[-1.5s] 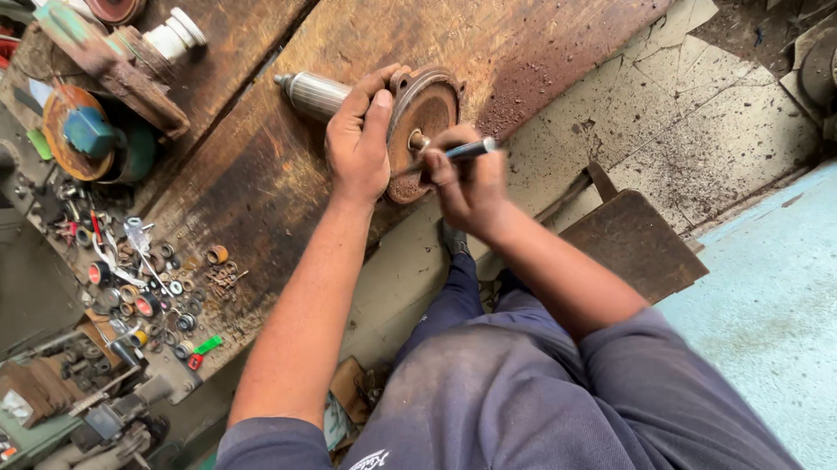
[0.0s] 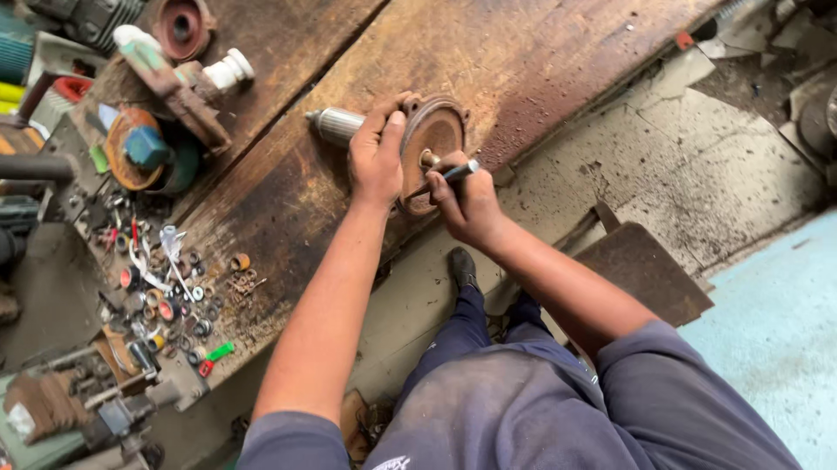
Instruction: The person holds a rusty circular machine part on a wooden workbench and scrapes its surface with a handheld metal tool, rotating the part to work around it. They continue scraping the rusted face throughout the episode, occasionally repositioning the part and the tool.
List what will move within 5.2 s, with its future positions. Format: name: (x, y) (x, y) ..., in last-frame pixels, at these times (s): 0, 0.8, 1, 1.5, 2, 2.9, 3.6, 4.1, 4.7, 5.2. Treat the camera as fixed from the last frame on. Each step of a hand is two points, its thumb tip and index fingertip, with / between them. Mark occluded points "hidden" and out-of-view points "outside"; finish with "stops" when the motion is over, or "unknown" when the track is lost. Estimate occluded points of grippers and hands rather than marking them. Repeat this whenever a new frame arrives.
left hand: (400, 115)/(409, 96) (402, 115)/(410, 98) (403, 114)/(410, 97) (402, 113)/(410, 98) (404, 112)/(410, 94) (408, 106)/(413, 89) (429, 115)/(421, 91) (431, 115)/(420, 90) (435, 111)/(430, 89) (433, 110)/(427, 87)
right hand: (446, 164)/(444, 163) (444, 165)/(441, 167) (445, 169)/(443, 168) (439, 188)/(439, 180) (447, 199)/(438, 195) (460, 196)/(460, 186) (454, 201)/(458, 196) (454, 198)/(457, 189) (459, 195)/(461, 190) (455, 191)/(453, 186)

